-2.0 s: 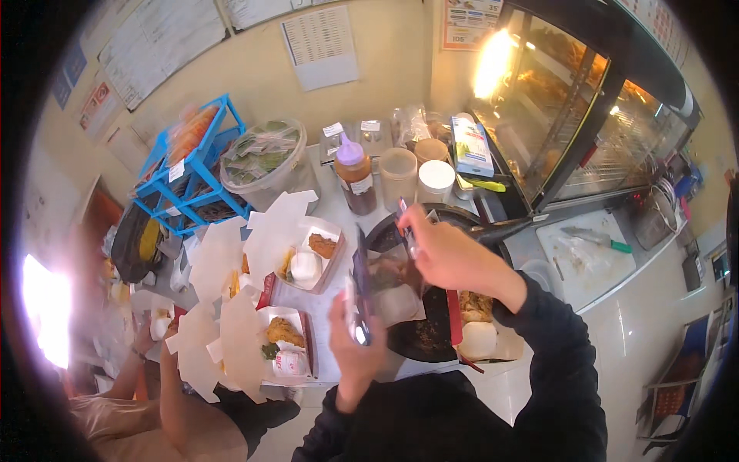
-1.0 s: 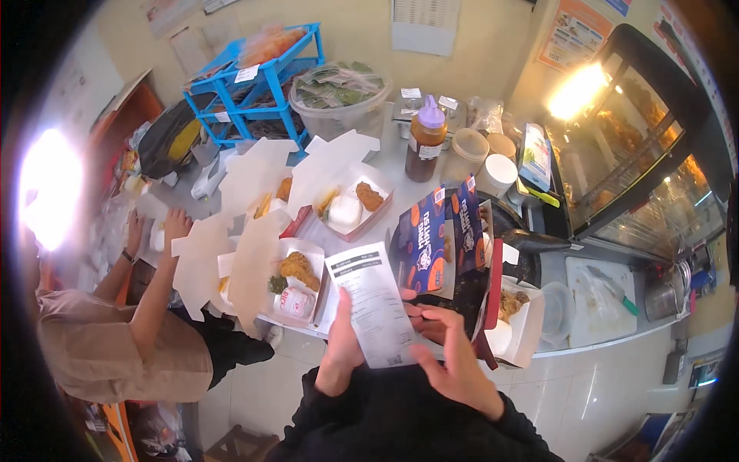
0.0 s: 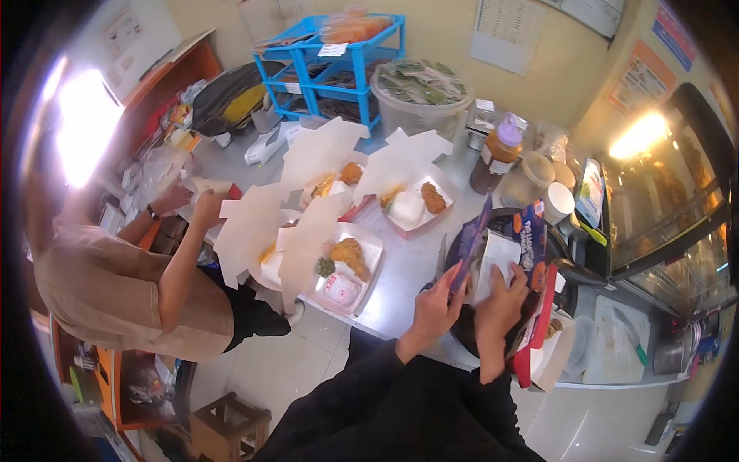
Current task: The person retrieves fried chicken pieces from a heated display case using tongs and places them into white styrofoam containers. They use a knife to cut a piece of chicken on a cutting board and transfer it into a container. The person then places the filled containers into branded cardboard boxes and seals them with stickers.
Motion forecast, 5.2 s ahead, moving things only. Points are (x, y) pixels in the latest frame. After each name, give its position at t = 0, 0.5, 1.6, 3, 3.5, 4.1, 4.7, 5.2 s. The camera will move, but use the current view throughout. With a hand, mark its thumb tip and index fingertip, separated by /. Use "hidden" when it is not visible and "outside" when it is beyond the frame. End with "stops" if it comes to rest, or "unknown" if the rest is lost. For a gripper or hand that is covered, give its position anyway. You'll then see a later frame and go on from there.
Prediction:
white paper receipt: (497, 263) hidden hidden (498, 315) stops
purple Mang Katsu box: (471, 248) (483, 260) stops
cream and red Paman meal box: (344, 269) (344, 269) (350, 267) (361, 305) (361, 305) (348, 288) (354, 295) (352, 273)
left hand: (463, 287)/(457, 263) (439, 328)/(441, 302) (332, 296)/(336, 281) (332, 314)/(335, 306) (333, 312)/(334, 305) (327, 310)/(332, 301) (320, 307)/(306, 287) (326, 273)/(319, 265)
right hand: (493, 296)/(496, 269) (520, 292)/(551, 280) (378, 253)/(386, 240) (408, 308)/(415, 293) (417, 301)/(424, 289) (416, 274)/(412, 267) (379, 290)/(390, 270) (371, 263)/(388, 247)

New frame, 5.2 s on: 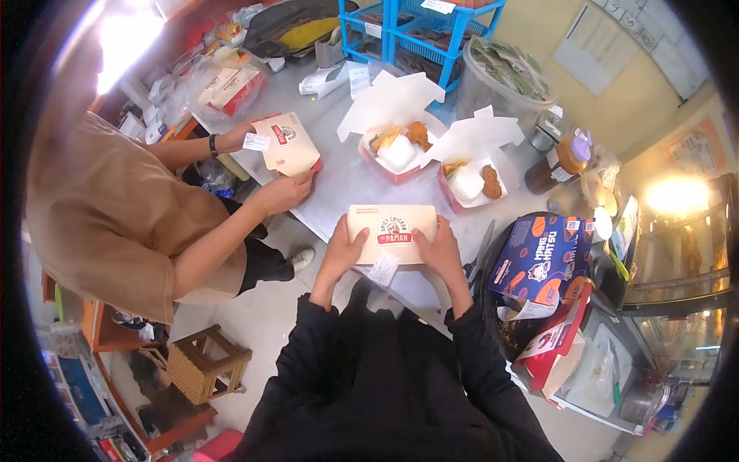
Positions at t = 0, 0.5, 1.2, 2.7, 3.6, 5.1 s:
left hand: (366, 228)/(357, 218) (365, 226)/(350, 222) (365, 271)/(392, 239) (378, 272)/(395, 234) (389, 263)/(400, 246) (566, 356)/(583, 339)
right hand: (416, 230)/(434, 217) (415, 233)/(432, 230) (409, 267)/(397, 244) (404, 266)/(392, 251) (414, 275)/(402, 258) (635, 390)/(645, 371)

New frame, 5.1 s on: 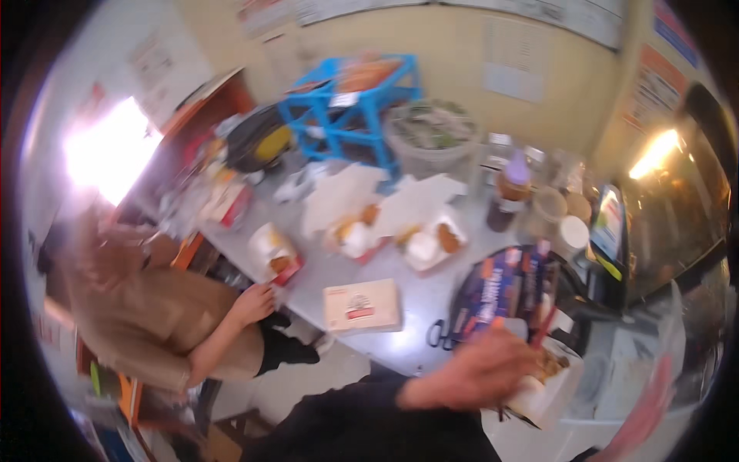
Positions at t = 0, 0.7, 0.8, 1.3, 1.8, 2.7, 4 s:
left hand: (523, 387)/(533, 367) (318, 329)/(315, 318) (319, 327)/(315, 317) (314, 349)/(311, 343) (274, 344)/(258, 334) (286, 354)/(279, 343) unknown
right hand: (655, 384)/(665, 357) (339, 275)/(370, 254) (336, 271)/(362, 252) (278, 213)/(300, 199) (281, 274)/(288, 273) (268, 252)/(276, 238) unknown

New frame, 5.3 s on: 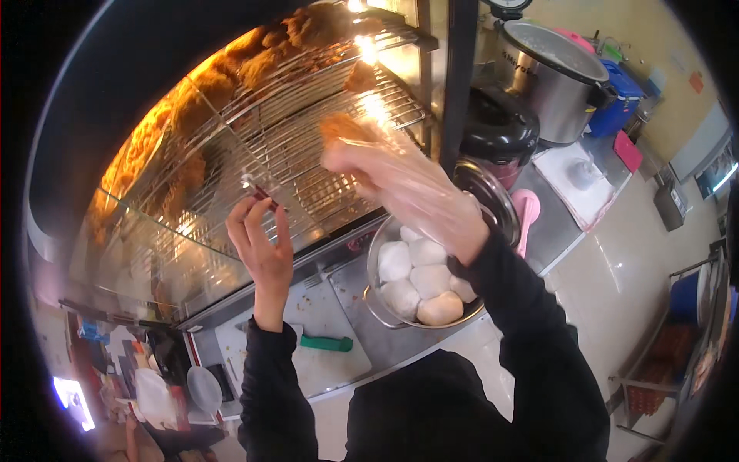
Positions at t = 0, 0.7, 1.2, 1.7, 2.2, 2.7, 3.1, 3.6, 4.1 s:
fried chicken piece: (345, 131) (228, 171) stops
fried chicken piece: (360, 77) (369, 78) (339, 97) (270, 162) stops
fried chicken piece: hidden hidden hidden hidden hidden hidden (343, 116) (396, 156) (192, 399)
sliding glass door of display case: (214, 196) (192, 191) (186, 202) (192, 194) (179, 220) (177, 221) (187, 209) (221, 180) (183, 242)
left hand: (279, 210)/(269, 200) (253, 227)/(244, 230) (251, 232)/(243, 234) (256, 230)/(248, 233) (256, 235)/(251, 236) (246, 235)/(241, 235) (264, 220)/(258, 222) (343, 197)/(333, 186) (267, 400)/(266, 382)
right hand: (361, 184)/(337, 164) (293, 95)/(301, 83) (341, 79)/(332, 85) (327, 89)/(333, 78) (379, 79)/(382, 73) (345, 72)/(337, 63) (356, 122)/(358, 107) (446, 136)/(396, 134) (193, 414)/(184, 374)

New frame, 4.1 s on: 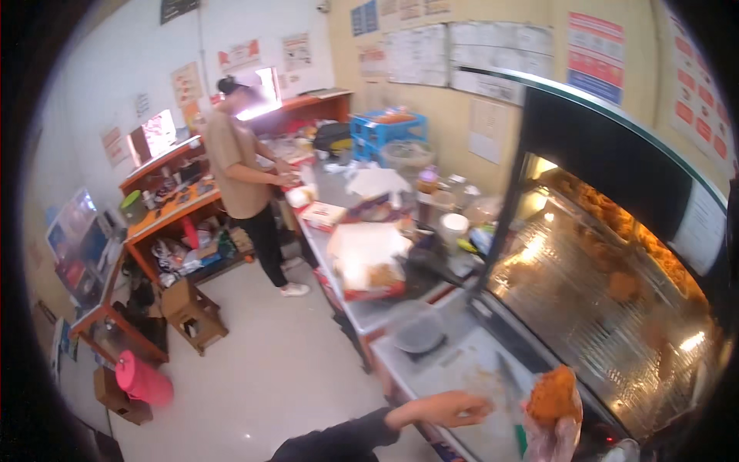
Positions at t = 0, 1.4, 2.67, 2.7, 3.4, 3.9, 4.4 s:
fried chicken piece: (554, 396) (306, 207) hidden hidden hidden hidden hidden
left hand: (481, 422)/(491, 412) (251, 291)/(255, 295) (416, 315)/(419, 311) (423, 327)/(427, 323) (467, 345)/(470, 338) (471, 329)/(469, 330) (473, 323)/(463, 325)
right hand: (572, 415)/(558, 373) (312, 213)/(313, 211) (440, 366)/(440, 336) (457, 379)/(456, 345) (468, 359)/(492, 343) (455, 374)/(471, 352) (448, 374)/(456, 347)

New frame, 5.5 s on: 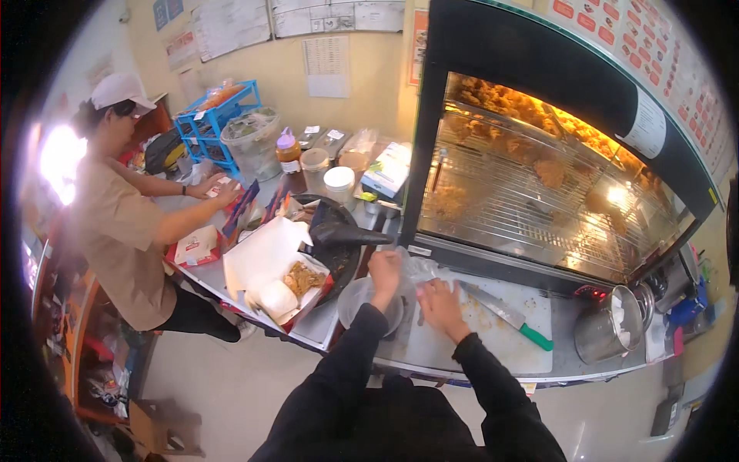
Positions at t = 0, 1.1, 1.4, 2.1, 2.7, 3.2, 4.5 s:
purple Mang Katsu box: (241, 209) (241, 209) (241, 209) (241, 209) (241, 209) (241, 209) (265, 215)
cream and red Paman meal box: (197, 246) (197, 246) (197, 246) (211, 240) (216, 230) (217, 209) (209, 200)
left hand: (398, 256)/(395, 257) (259, 439)/(270, 443) (252, 426)/(255, 433) (212, 264)/(212, 247) (232, 256)/(235, 223) (238, 224)/(238, 209) (272, 264)/(265, 264)
right hand: (422, 300)/(426, 287) (358, 429)/(361, 429) (303, 392)/(305, 380) (229, 258)/(229, 241) (242, 256)/(240, 238) (218, 248)/(216, 239) (261, 267)/(267, 257)

